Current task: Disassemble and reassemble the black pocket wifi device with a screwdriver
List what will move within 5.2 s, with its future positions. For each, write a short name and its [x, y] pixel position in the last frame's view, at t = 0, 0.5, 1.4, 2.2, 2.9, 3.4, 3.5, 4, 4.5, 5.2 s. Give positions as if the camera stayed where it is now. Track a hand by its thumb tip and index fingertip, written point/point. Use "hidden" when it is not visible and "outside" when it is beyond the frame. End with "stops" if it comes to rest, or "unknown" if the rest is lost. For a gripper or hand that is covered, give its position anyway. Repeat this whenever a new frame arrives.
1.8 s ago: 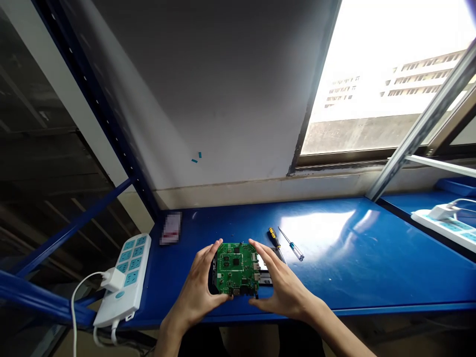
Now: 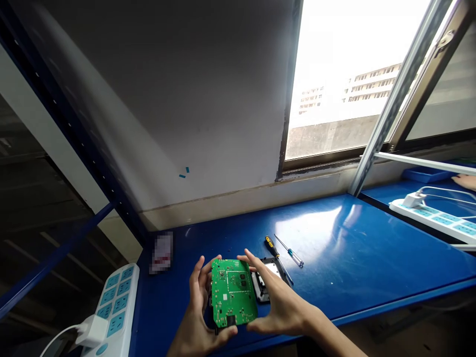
green circuit board: [233, 293] [236, 289] [240, 296] [233, 299] [230, 291] [228, 290] [228, 289] [228, 283] [231, 278] [232, 285]
left hand: [237, 324]/[202, 257] [226, 312]/[217, 260] [231, 317]/[234, 262] [247, 334]/[213, 262] [222, 315]/[206, 264] [217, 312]/[212, 263] [217, 312]/[211, 263] [216, 305]/[214, 259] [225, 320]/[210, 266] [225, 320]/[213, 263]
right hand: [251, 330]/[247, 251] [258, 314]/[246, 255] [257, 314]/[237, 263] [250, 344]/[239, 259] [253, 317]/[239, 255] [253, 316]/[237, 259] [257, 306]/[238, 257] [254, 291]/[236, 250] [253, 286]/[240, 251] [253, 291]/[239, 260]

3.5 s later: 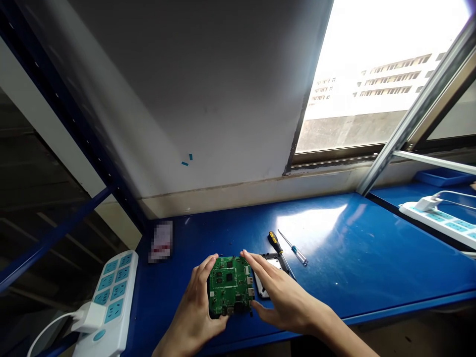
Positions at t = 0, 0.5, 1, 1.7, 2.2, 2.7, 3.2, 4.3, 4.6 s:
green circuit board: [231, 285] [231, 278] [233, 272] [233, 278] [231, 281] [231, 282] stops
left hand: [218, 306]/[214, 258] [218, 299]/[217, 253] [225, 312]/[211, 258] [225, 312]/[214, 255] [226, 314]/[216, 255] [227, 316]/[220, 258] [228, 317]/[221, 262] [228, 322]/[221, 261] [229, 321]/[221, 262]
right hand: [260, 303]/[243, 253] [257, 288]/[241, 245] [255, 280]/[244, 246] [255, 286]/[241, 254] [254, 291]/[239, 257] [253, 293]/[240, 260] [252, 293]/[240, 273] [251, 293]/[240, 263] [250, 292]/[240, 268]

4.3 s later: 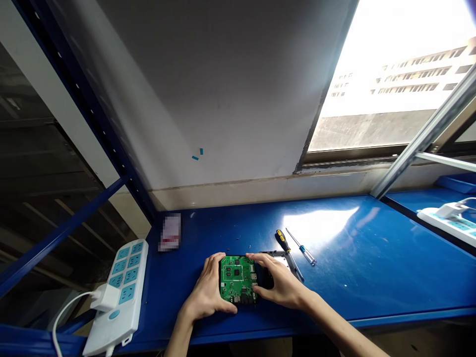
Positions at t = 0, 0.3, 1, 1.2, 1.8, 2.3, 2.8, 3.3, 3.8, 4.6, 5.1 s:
black device cover with label: [277, 267] [277, 267] [278, 272] [279, 272] [269, 281] [255, 296] [249, 294] [247, 296] stops
left hand: [234, 313]/[228, 256] [235, 313]/[229, 256] [235, 310]/[231, 271] [235, 309]/[231, 270] [246, 315]/[234, 258] [249, 322]/[242, 258] [234, 323]/[231, 259] [232, 323]/[229, 259] [245, 321]/[245, 262] [260, 344]/[230, 254] [239, 330]/[223, 253]
right hand: [258, 288]/[248, 259] [257, 287]/[247, 263] [276, 301]/[263, 247] [286, 304]/[269, 246] [280, 313]/[259, 244] [259, 324]/[241, 253] [268, 329]/[254, 252] [270, 330]/[265, 246] [263, 326]/[254, 253] [256, 352]/[250, 249] [261, 330]/[252, 251]

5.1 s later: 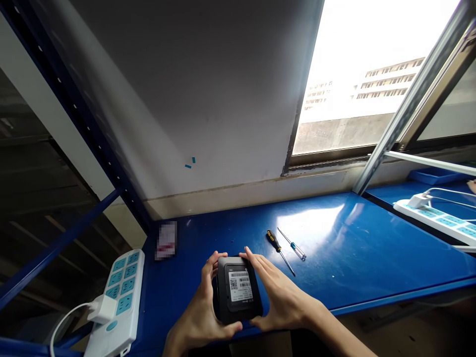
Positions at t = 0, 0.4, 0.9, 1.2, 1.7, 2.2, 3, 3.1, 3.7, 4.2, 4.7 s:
black device cover with label: [239, 290] [240, 292] [238, 286] [234, 274] [236, 277] [235, 280] [236, 283] [235, 282] [242, 286] stops
yellow and black screwdriver: [277, 246] [277, 246] [277, 246] [277, 246] [277, 246] [277, 246] [277, 246] [277, 246] [270, 234] [264, 226] [262, 231]
left hand: [235, 325]/[217, 253] [229, 326]/[222, 259] [229, 317]/[224, 257] [227, 301]/[219, 249] [231, 304]/[222, 253] [229, 309]/[221, 253] [226, 307]/[227, 260] [229, 308]/[227, 262] [238, 308]/[232, 270] [236, 312]/[237, 278] [235, 308]/[233, 276]
right hand: [257, 324]/[244, 249] [260, 324]/[240, 257] [257, 315]/[239, 250] [251, 301]/[233, 241] [254, 305]/[234, 244] [251, 308]/[232, 248] [250, 323]/[228, 253] [250, 319]/[230, 257] [270, 237]/[269, 234] [261, 217]/[268, 210] [265, 220]/[269, 215]

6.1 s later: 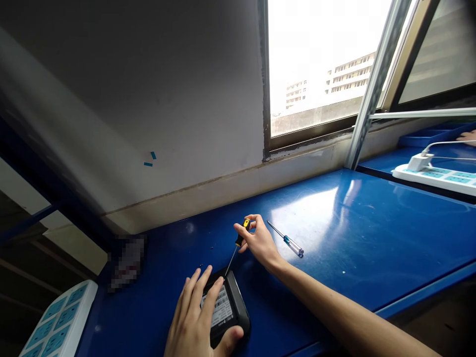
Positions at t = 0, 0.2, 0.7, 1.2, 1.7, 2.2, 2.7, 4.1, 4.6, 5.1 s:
yellow and black screwdriver: [239, 241] [240, 240] [242, 239] [242, 236] [238, 229] [242, 230] [233, 250] stops
left hand: [240, 328]/[225, 277] [241, 319]/[224, 278] [238, 316]/[224, 278] [237, 311]/[227, 276] [235, 322]/[224, 279] [240, 328]/[224, 296] [227, 321]/[227, 295] [227, 319]/[228, 313] [228, 320]/[230, 308] [228, 320]/[231, 308]
right hand: [235, 222]/[245, 220] [235, 222]/[245, 219] [236, 222]/[246, 218] [237, 220]/[247, 216] [234, 226]/[248, 219] [243, 214]/[251, 209] [228, 231]/[228, 225] stops

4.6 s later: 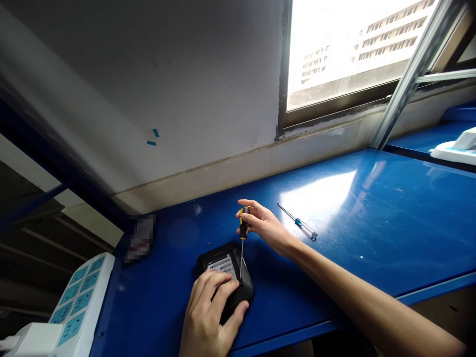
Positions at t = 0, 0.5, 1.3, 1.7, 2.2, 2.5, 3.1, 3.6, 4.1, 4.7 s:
yellow and black screwdriver: [243, 234] [242, 234] [241, 238] [239, 238] [240, 238] [241, 239] [241, 238] [242, 220] [234, 220] [233, 223]
left hand: [236, 295]/[238, 286] [236, 295]/[239, 285] [237, 295]/[240, 286] [237, 296]/[240, 286] [238, 296]/[238, 285] [237, 296]/[238, 286] [237, 297]/[240, 287] [236, 295]/[241, 287] [202, 295]/[201, 283] [198, 295]/[199, 291]
right hand: [240, 213]/[237, 203] [238, 213]/[236, 204] [235, 216]/[234, 207] [234, 218]/[233, 209] [234, 217]/[234, 209] [235, 218]/[234, 210] [236, 218]/[235, 209] [244, 203]/[248, 199] [238, 210]/[245, 207] [238, 210]/[243, 206]

